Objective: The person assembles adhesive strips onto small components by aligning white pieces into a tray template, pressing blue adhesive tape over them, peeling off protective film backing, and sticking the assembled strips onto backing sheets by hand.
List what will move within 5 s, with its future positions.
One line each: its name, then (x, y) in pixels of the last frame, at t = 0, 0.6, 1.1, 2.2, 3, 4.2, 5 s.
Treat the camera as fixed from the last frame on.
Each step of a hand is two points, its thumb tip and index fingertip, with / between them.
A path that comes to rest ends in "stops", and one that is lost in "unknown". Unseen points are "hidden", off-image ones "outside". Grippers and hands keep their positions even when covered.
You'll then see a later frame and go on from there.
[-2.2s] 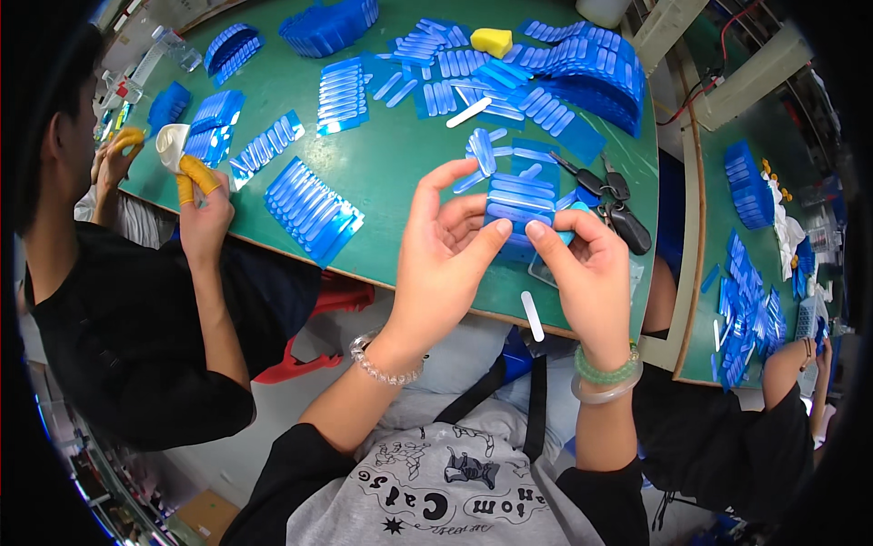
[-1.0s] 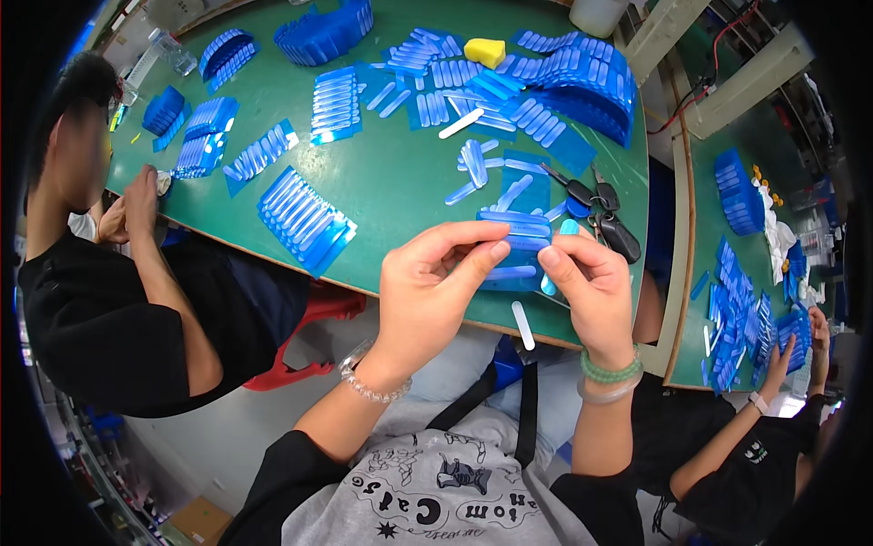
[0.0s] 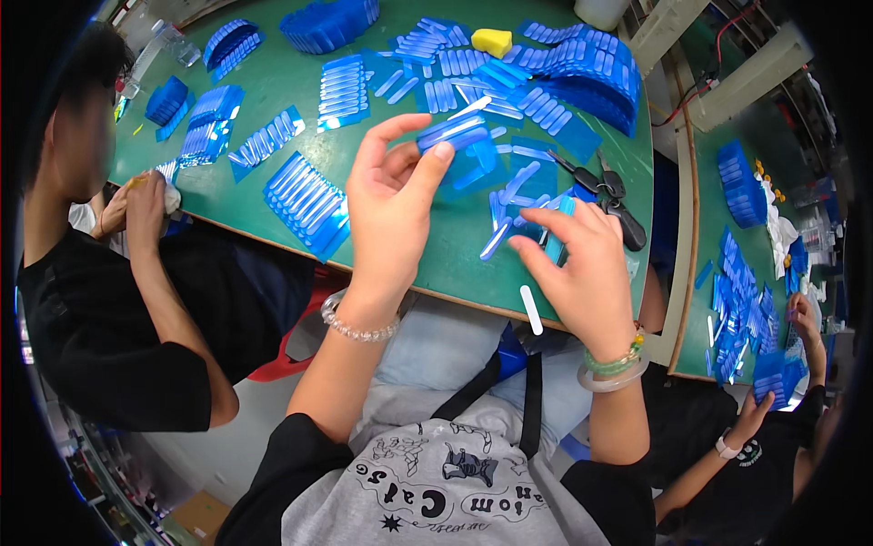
blue backing sheet with strips: (462, 150) (497, 219) (540, 225) (522, 239) (493, 213) hidden (503, 192)
small blue and white strip: hidden (571, 223) (553, 240) (521, 241) hidden hidden hidden
small blue and white strip: hidden hidden hidden hidden (630, 252) (604, 252) (620, 240)
small blue and white strip: hidden hidden hidden (630, 317) (612, 323) (593, 323) (623, 307)
left hand: (450, 149)/(426, 119) (487, 239)/(473, 184) (532, 249)/(525, 188) (511, 262)/(506, 206) (490, 231)/(470, 180) (562, 299)/(576, 266) (459, 200)/(464, 192)
right hand: (518, 249)/(530, 217) (589, 229)/(590, 224) (595, 228)/(599, 234) (549, 231)/(553, 236) (524, 237)/(526, 191) (513, 249)/(529, 237) (536, 212)/(515, 215)

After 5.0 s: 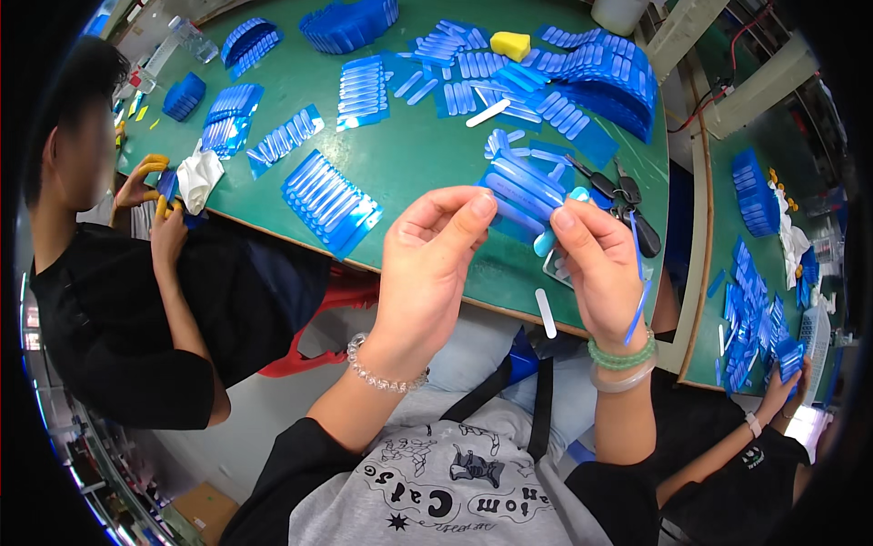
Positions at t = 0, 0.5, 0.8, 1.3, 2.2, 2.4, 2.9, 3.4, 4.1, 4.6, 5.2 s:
blue backing sheet with strips: (522, 195) (517, 201) (517, 199) (521, 199) (528, 210) (525, 210) (523, 208) (521, 205) (514, 194) (496, 203) (336, 196)
small blue and white strip: (636, 246) (633, 250) (631, 250) (633, 247) (641, 262) (632, 260) (633, 259) (633, 240) (635, 222) (616, 216) (561, 219)
small blue and white strip: (637, 313) (633, 317) (628, 319) (628, 316) (631, 327) (621, 326) (622, 323) (626, 309) (625, 292) (606, 288) (567, 291)
left hand: (480, 201)/(485, 194) (476, 193)/(473, 182) (476, 193)/(473, 184) (480, 202)/(477, 187) (501, 224)/(457, 139) (500, 226)/(449, 148) (517, 228)/(500, 198) (516, 229)/(517, 203) (505, 203)/(501, 201) (494, 205)/(493, 197) (311, 185)/(317, 186)
right hand: (555, 216)/(534, 218) (547, 224)/(533, 226) (524, 243)/(524, 230) (526, 237)/(529, 232) (535, 244)/(550, 245) (527, 247)/(541, 241) (528, 239)/(540, 233) (522, 230)/(530, 230) (518, 212)/(532, 212) (509, 200)/(518, 204) (453, 221)/(452, 205)

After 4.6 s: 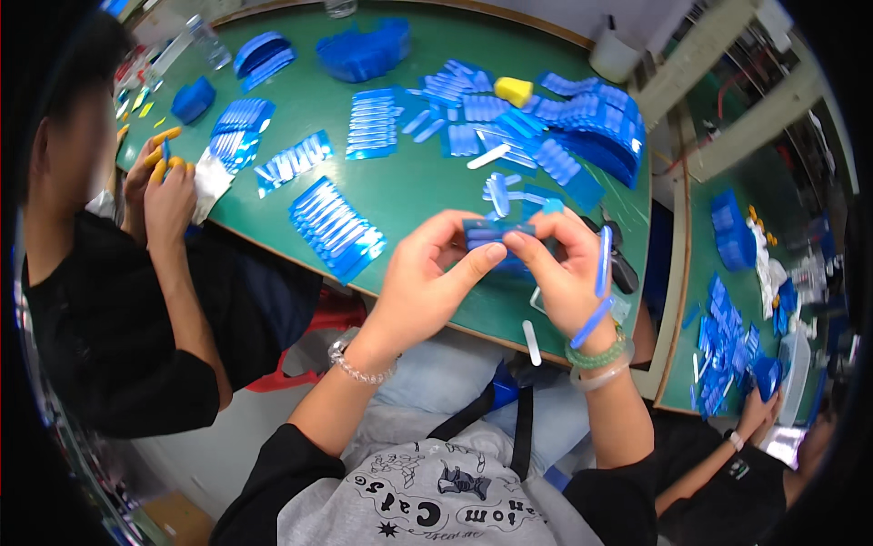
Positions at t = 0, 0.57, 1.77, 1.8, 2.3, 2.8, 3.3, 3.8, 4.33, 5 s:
blue backing sheet with strips: (496, 243) (347, 223) (334, 219) stops
translucent blue film sheet: (547, 224) (547, 224) (547, 224) (547, 224) (547, 224) (547, 224) (538, 240) (493, 272) (475, 255) (470, 257)
small blue and white strip: (532, 341) (532, 341) (535, 314) (534, 312) (565, 261) (575, 245) (558, 248) (564, 266) (570, 283) (577, 308)
small blue and white strip: (603, 261) (555, 262) (629, 343) (629, 342) (654, 323) (644, 333) (595, 342) (547, 265) (657, 272) (670, 298)
small blue and white strip: (591, 324) (556, 325) (618, 387) (616, 386) (631, 366) (626, 377) (593, 385) (555, 319) (663, 327) (668, 343)
left hand: (496, 245)/(495, 238) (326, 211)/(330, 212) (518, 321)/(537, 285) (518, 318)/(536, 273) (454, 228)/(457, 195) (492, 315)/(504, 276) (504, 322)/(515, 279) (460, 339)/(469, 307) (443, 317)/(440, 282) (552, 319)/(552, 301)
right hand: (509, 242)/(516, 245) (457, 257)/(457, 242) (544, 325)/(547, 301) (544, 323)/(547, 300) (579, 281)/(582, 267) (584, 290)/(591, 261) (550, 313)/(575, 258) (511, 258)/(539, 199) (588, 270)/(596, 272) (591, 304)/(594, 299)

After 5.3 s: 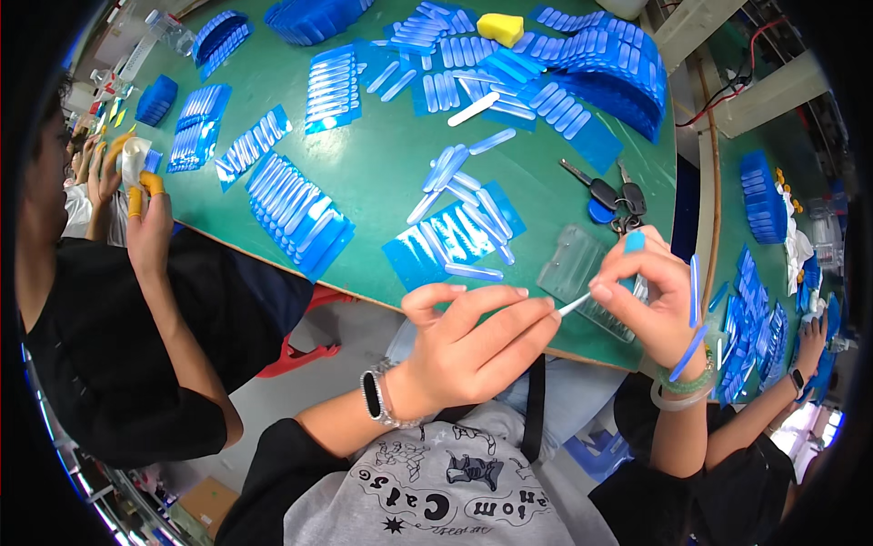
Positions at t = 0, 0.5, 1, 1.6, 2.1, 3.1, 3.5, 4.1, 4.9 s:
translucent blue film sheet: (453, 236) (444, 241) (459, 191) (494, 281) (480, 265) (500, 282) stops
clear slotted tray template: (589, 280) (589, 280) (589, 280) (589, 280) (589, 280) (607, 283) (604, 286) (602, 285) (590, 285)
small blue and white strip: (574, 304) (592, 237) (611, 268) (535, 217) (555, 228) (612, 248) (605, 231) (611, 231) (599, 241)
small blue and white strip: hidden hidden hidden (528, 302) (543, 301) (585, 256) (583, 279) stops
small blue and white strip: (694, 291) (713, 291) (717, 302) (620, 331) (660, 327) (682, 338) (655, 333) stops
small blue and white strip: (687, 354) (697, 357) (695, 362) (630, 380) (652, 378) (668, 384) (654, 380) stops
left hand: (524, 331)/(538, 312) (405, 281)/(418, 264) (393, 159)/(389, 137) (468, 351)/(484, 342) (462, 337)/(475, 322) (554, 319)/(563, 297) (571, 296)/(589, 256) (554, 254)/(596, 247) (576, 237)/(594, 223)
right hand: (597, 293)/(604, 289) (617, 266)/(621, 248) (628, 276)/(634, 258) (567, 305)/(560, 234) (581, 301)/(580, 246) (606, 318)/(633, 261) (584, 329)/(618, 245) (583, 329)/(619, 240) (583, 332)/(615, 248)

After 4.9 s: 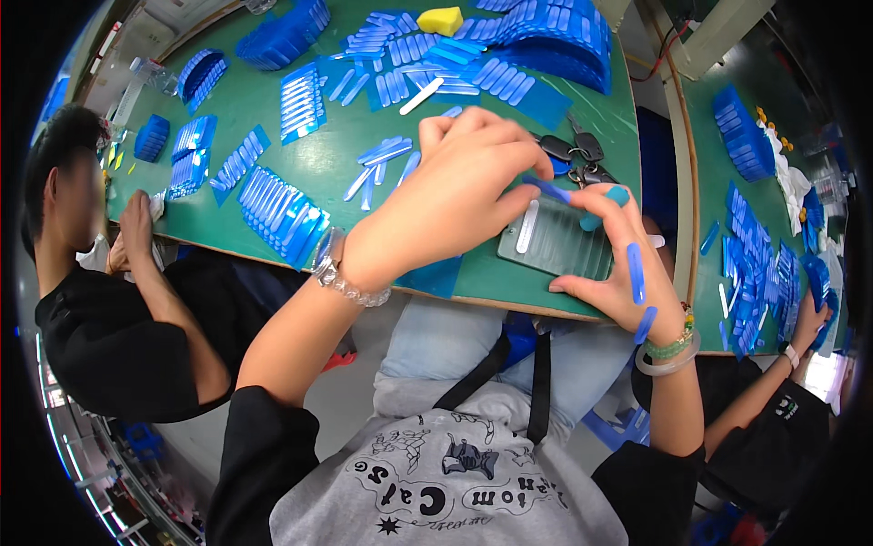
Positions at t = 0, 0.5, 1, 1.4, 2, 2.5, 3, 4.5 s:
clear slotted tray template: (555, 238) (555, 239) (570, 243) (569, 246) (565, 242) (582, 249) (576, 242) (583, 245)
small blue and white strip: (547, 188) (527, 240) (532, 234) (535, 230) (541, 223) stops
small blue and white strip: (636, 273) (621, 270) (620, 264) (616, 267) (551, 246) (559, 233) (565, 222) (566, 231)
small blue and white strip: (645, 325) (637, 325) (638, 320) (637, 322) (664, 324) (647, 331) (644, 324) hidden
left hand: (525, 190)/(539, 172) (512, 287)/(524, 261) (539, 216)/(528, 204) (566, 231)/(587, 191) (522, 287)/(530, 294) (559, 269)/(554, 249) (537, 258)/(548, 248) (573, 269)/(569, 247)
right hand: (560, 289)/(571, 196) (557, 287)/(568, 178) (558, 280)/(568, 176) (550, 281)/(559, 185) (586, 260)/(593, 172) (576, 295)/(583, 204) (571, 291)/(587, 202) (583, 283)/(588, 195)

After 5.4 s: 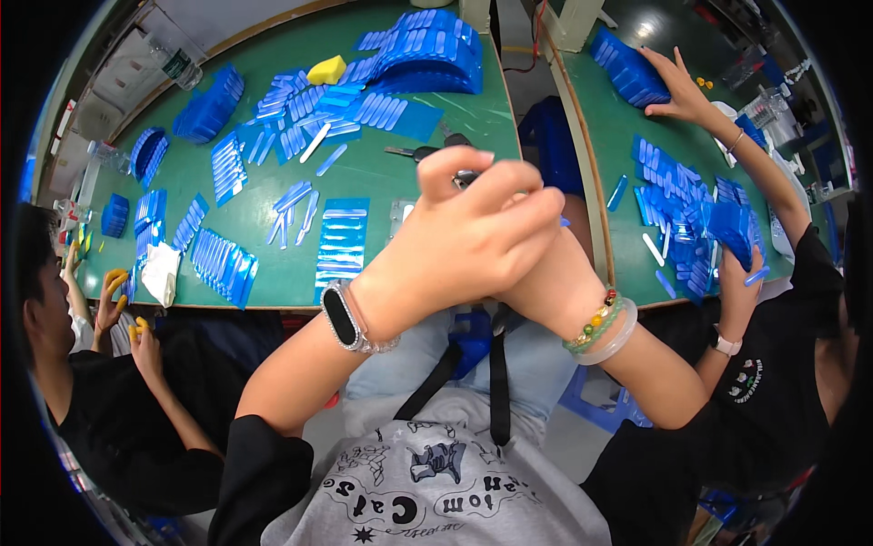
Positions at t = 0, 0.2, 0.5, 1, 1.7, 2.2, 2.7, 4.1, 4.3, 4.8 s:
translucent blue film sheet: (342, 248) (342, 248) (342, 248) (342, 248) (342, 248) (342, 248) (342, 248) (342, 248) (342, 248) (339, 282)
small blue and white strip: hidden (519, 213) (482, 273) (469, 311) (473, 230) (475, 244) hidden (463, 244) stops
left hand: (526, 244)/(545, 230) (452, 256)/(471, 261) (437, 310)/(440, 317) (447, 348)/(443, 336) (427, 390)/(418, 376) (450, 349)/(448, 330) (394, 285)/(411, 246) (443, 276)/(439, 185) (441, 282)/(429, 197) (338, 331)/(336, 323)
right hand: (485, 252)/(478, 207) (477, 251)/(459, 205) (500, 268)/(481, 249) (479, 310)/(470, 302) (481, 212)/(468, 193) (484, 239)/(465, 212) (474, 265)/(447, 234) (493, 237)/(497, 210) (491, 247)/(489, 218) (461, 299)/(458, 262)

